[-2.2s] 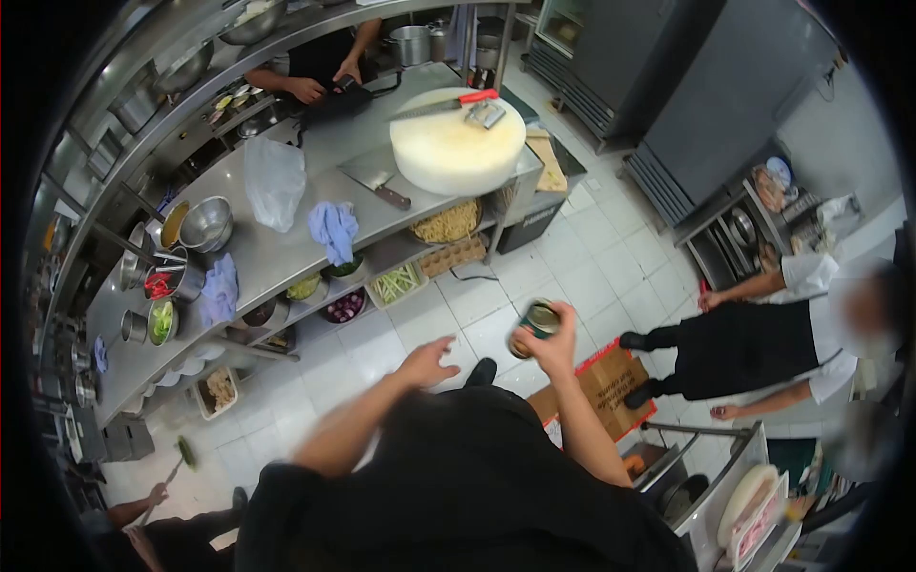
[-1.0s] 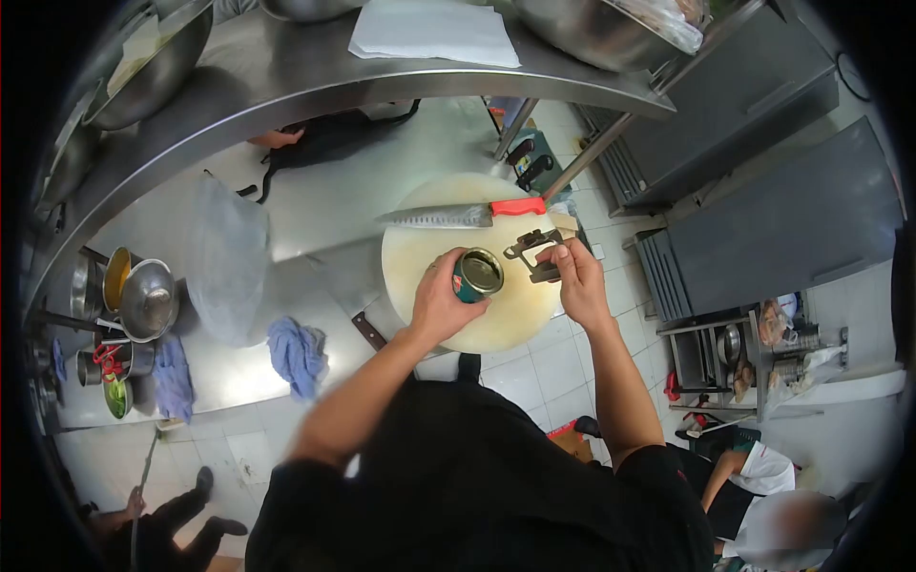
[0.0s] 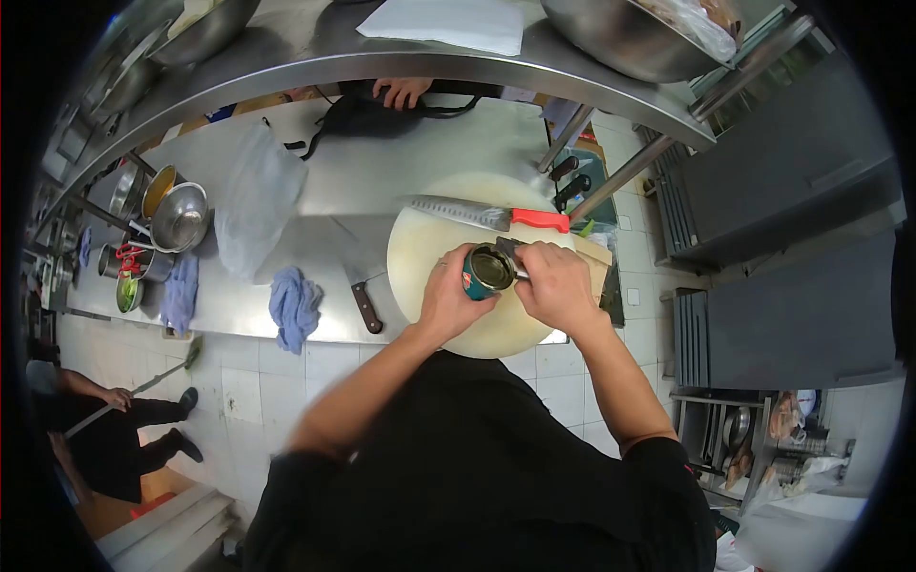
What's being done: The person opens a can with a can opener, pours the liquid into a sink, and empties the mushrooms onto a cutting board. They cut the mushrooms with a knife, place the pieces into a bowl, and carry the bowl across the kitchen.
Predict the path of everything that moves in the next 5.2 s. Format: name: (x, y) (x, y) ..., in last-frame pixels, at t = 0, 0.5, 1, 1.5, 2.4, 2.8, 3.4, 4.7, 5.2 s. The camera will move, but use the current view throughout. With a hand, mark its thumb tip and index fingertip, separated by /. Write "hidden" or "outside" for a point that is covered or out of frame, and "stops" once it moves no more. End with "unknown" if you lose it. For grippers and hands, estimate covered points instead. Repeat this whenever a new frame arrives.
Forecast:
teal-labelled tin can: (487, 272) (487, 271) (500, 283) (494, 287) (497, 291) (466, 278) (460, 286) stops
metal can opener: (520, 257) (521, 251) (521, 282) (522, 275) (529, 289) (517, 275) (486, 253) (465, 259) (471, 257)
left hand: (495, 291)/(474, 242) (494, 292)/(481, 241) (491, 298)/(491, 254) (488, 302)/(485, 257) (490, 308)/(491, 262) (467, 304)/(467, 246) (472, 314)/(463, 249) (467, 313)/(463, 264) (464, 316)/(463, 266)
right hand: (524, 272)/(523, 250) (521, 270)/(520, 261) (540, 298)/(540, 287) (536, 291)/(538, 278) (543, 308)/(543, 290) (524, 297)/(526, 288) (500, 275)/(498, 270) (493, 270)/(490, 268) (506, 262)/(489, 251)

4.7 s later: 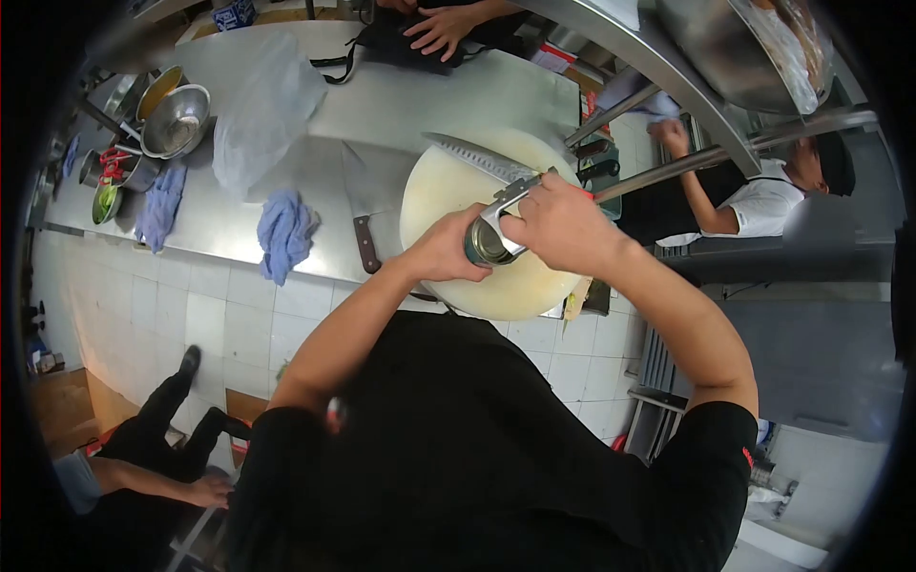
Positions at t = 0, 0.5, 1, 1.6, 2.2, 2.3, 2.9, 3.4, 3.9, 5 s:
teal-labelled tin can: (488, 243) (493, 239) (487, 241) (494, 244) (496, 243) (495, 242) (489, 245) (488, 244) (486, 245) (464, 234)
metal can opener: (510, 210) (520, 208) (530, 217) (524, 221) (524, 191) (503, 196) (525, 218) (526, 227) stops
left hand: (488, 268)/(492, 216) (485, 270)/(493, 218) (484, 267)/(492, 218) (484, 268)/(490, 224) (489, 270)/(492, 218) (489, 268)/(492, 217) (493, 266)/(479, 214) (491, 265)/(477, 212) (495, 268)/(480, 216) (446, 251)/(463, 200)
right hand: (532, 229)/(530, 226) (547, 224)/(531, 208) (532, 233)/(532, 233) (534, 221)/(523, 210) (509, 190)/(516, 190) (518, 197)/(528, 195) (539, 241)/(527, 221) (537, 227)/(532, 216) (513, 228)/(515, 226) (524, 236)/(533, 200)

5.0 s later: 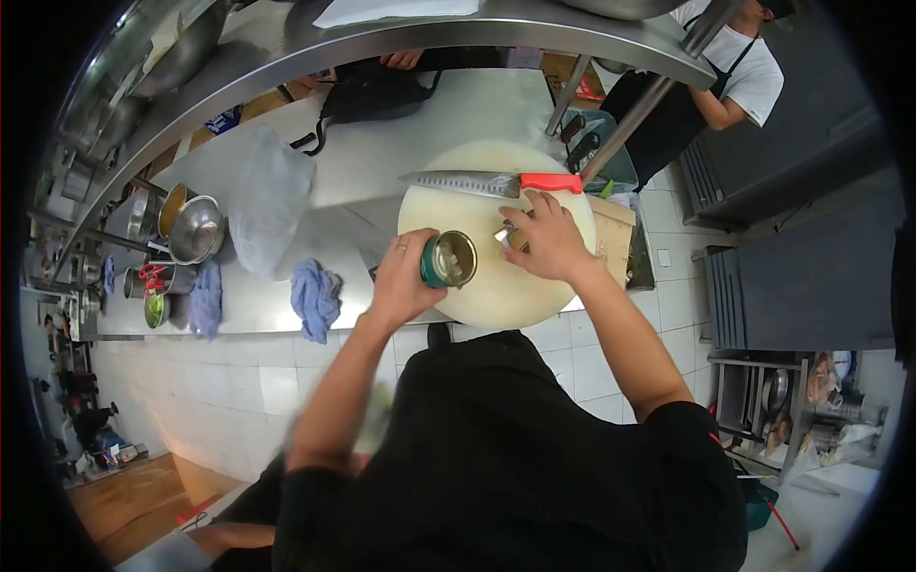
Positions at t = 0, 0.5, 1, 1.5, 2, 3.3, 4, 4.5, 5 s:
teal-labelled tin can: (448, 260) (466, 230) (477, 215) (473, 204) (561, 251) (566, 267) hidden hidden hidden
left hand: (439, 280)/(435, 230) (431, 229)/(455, 201) (459, 206)/(478, 179) (469, 243)/(459, 182) (554, 292)/(523, 205) (561, 309)/(565, 255) (392, 332)/(334, 306) (271, 371)/(246, 372) (135, 305)/(121, 307)
right hand: (511, 242)/(508, 205) (554, 234)/(559, 205) (557, 234)/(562, 205) (562, 238)/(584, 205) (540, 272)/(563, 235) (548, 293)/(576, 251) (647, 176)/(674, 169) (418, 317)/(402, 297) (293, 338)/(280, 305)

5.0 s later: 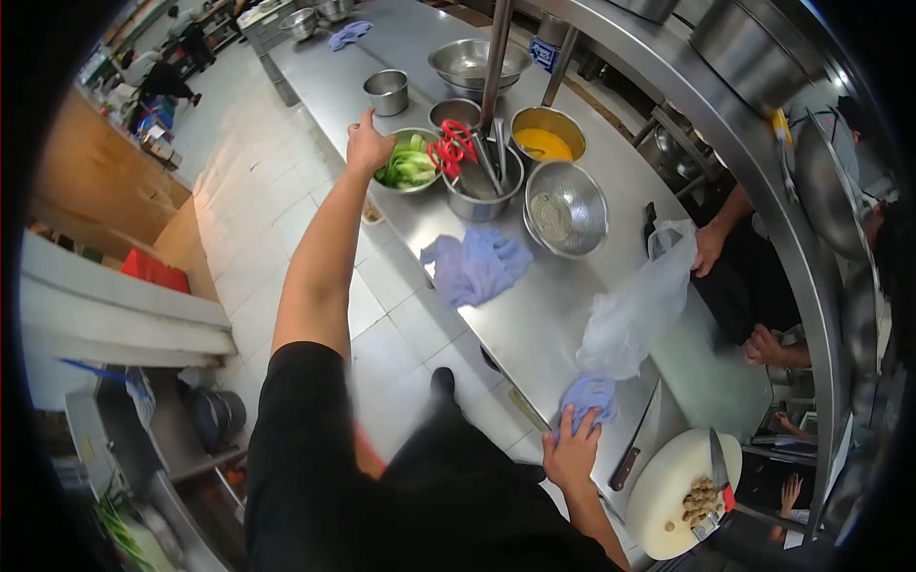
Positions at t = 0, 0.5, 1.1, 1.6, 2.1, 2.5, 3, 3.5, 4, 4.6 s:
metal can opener: (706, 526) (706, 526) (706, 526) (706, 522) (699, 522) (686, 430) (682, 401) (691, 416) stops
red-handled chef's knife: (721, 473) (721, 473) (721, 473) (721, 473) (721, 473) (717, 467) (726, 465) (704, 530) (687, 538) (665, 549)
small straight-sided steel bowl: (386, 92) (386, 95) (485, 253) (625, 419) stops
left hand: (391, 132)/(369, 102) (394, 104)/(382, 93) (458, 286)/(455, 282) (614, 452)/(624, 422) (698, 523)/(713, 500) (706, 425)/(704, 411) (693, 396)/(693, 377) (718, 515)/(726, 503) (720, 511)/(725, 502) (715, 517)/(717, 513)
right hand: (548, 435)/(573, 403) (543, 400)/(573, 373) (650, 461)/(660, 444) (716, 531)/(723, 522) (715, 530)/(721, 524) (737, 491)/(748, 475) (738, 497)/(744, 490) (702, 558)/(707, 554) (691, 555)/(695, 548) (673, 571)/(672, 570)

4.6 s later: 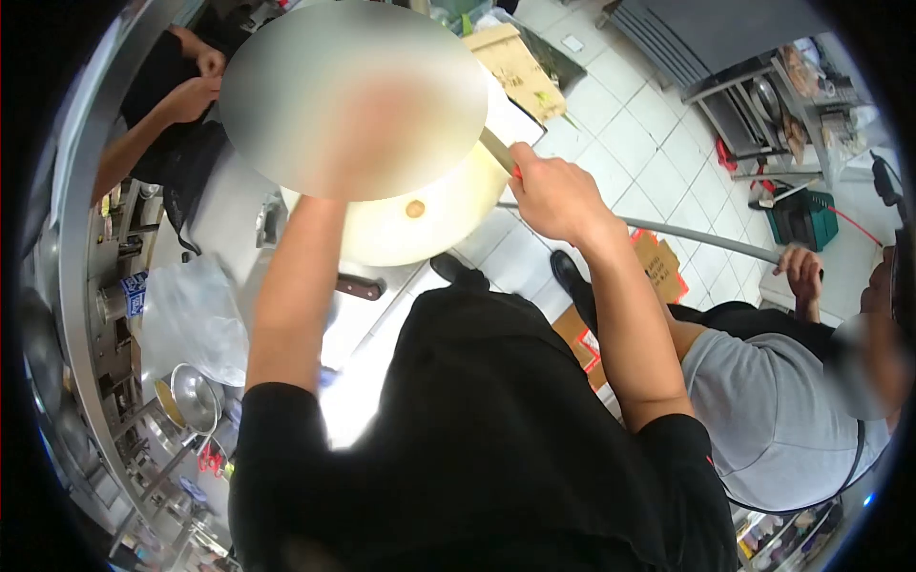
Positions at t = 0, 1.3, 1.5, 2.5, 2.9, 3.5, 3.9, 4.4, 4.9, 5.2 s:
pile of mushrooms: hidden (399, 153) (403, 151) (363, 154) (361, 156) (360, 159) (360, 159) (346, 169) (367, 151) (366, 150)
red-handled chef's knife: (501, 154) (536, 179) (520, 163) (495, 134) (489, 130) (503, 144) (481, 134) (524, 163) stops
left hand: (417, 88)/(411, 84) (395, 110)/(392, 100) (407, 115)/(407, 104) (435, 107)/(431, 103) (435, 105)/(432, 99) (434, 103)/(432, 99) (432, 103)/(430, 99) (426, 134)/(421, 122) (432, 128)/(429, 121) (435, 127)/(433, 118)
right hand: (516, 176)/(523, 165) (563, 226)/(578, 216) (549, 214)/(566, 207) (541, 164)/(553, 158) (543, 160)/(553, 152) (563, 178)/(573, 165) (530, 164)/(541, 158) (591, 199)/(601, 191) (591, 192)/(599, 181) (597, 192)/(607, 181)

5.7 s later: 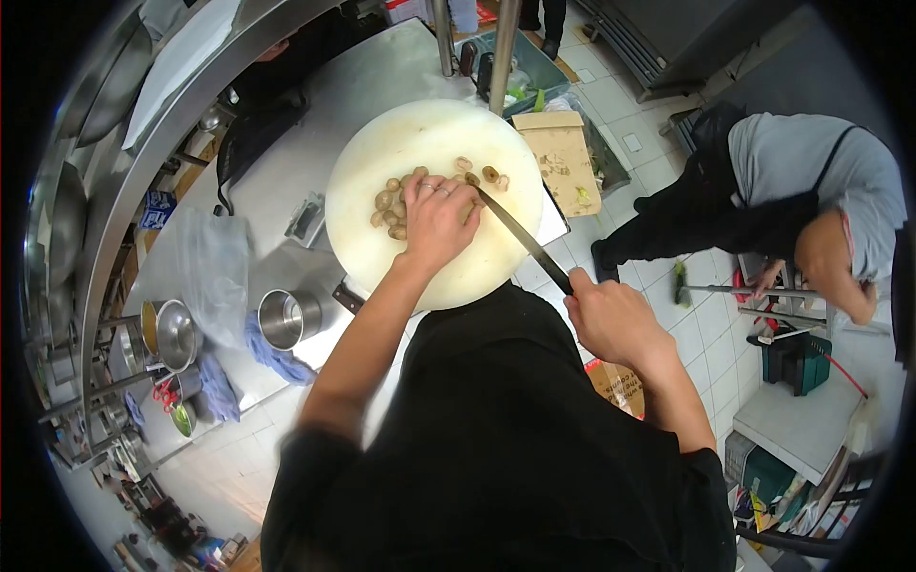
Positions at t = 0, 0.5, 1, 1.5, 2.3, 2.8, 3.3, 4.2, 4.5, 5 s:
pile of mushrooms: (409, 199) (408, 199) (428, 193) (424, 196) (416, 198) (414, 197) (409, 197) (414, 195) stops
red-handled chef's knife: (532, 247) (533, 254) (528, 252) (516, 232) (529, 245) (531, 240) (528, 247) (536, 262) (526, 260) (525, 268)
left hand: (474, 204)/(473, 195) (470, 204)/(469, 196) (450, 186)/(447, 172) (453, 181)/(451, 174) (452, 185)/(447, 177) (464, 203)/(463, 197) (464, 208)/(465, 204) (448, 223)/(446, 208) (457, 226)/(454, 216) (453, 226)/(454, 217)
right hand: (571, 297)/(585, 290) (573, 306)/(586, 298) (566, 303)/(577, 295) (554, 282)/(567, 274) (577, 295)/(585, 285) (574, 291)/(583, 280) (573, 297)/(582, 286) (588, 316)/(598, 307) (571, 313)/(580, 304) (571, 319)/(582, 309)

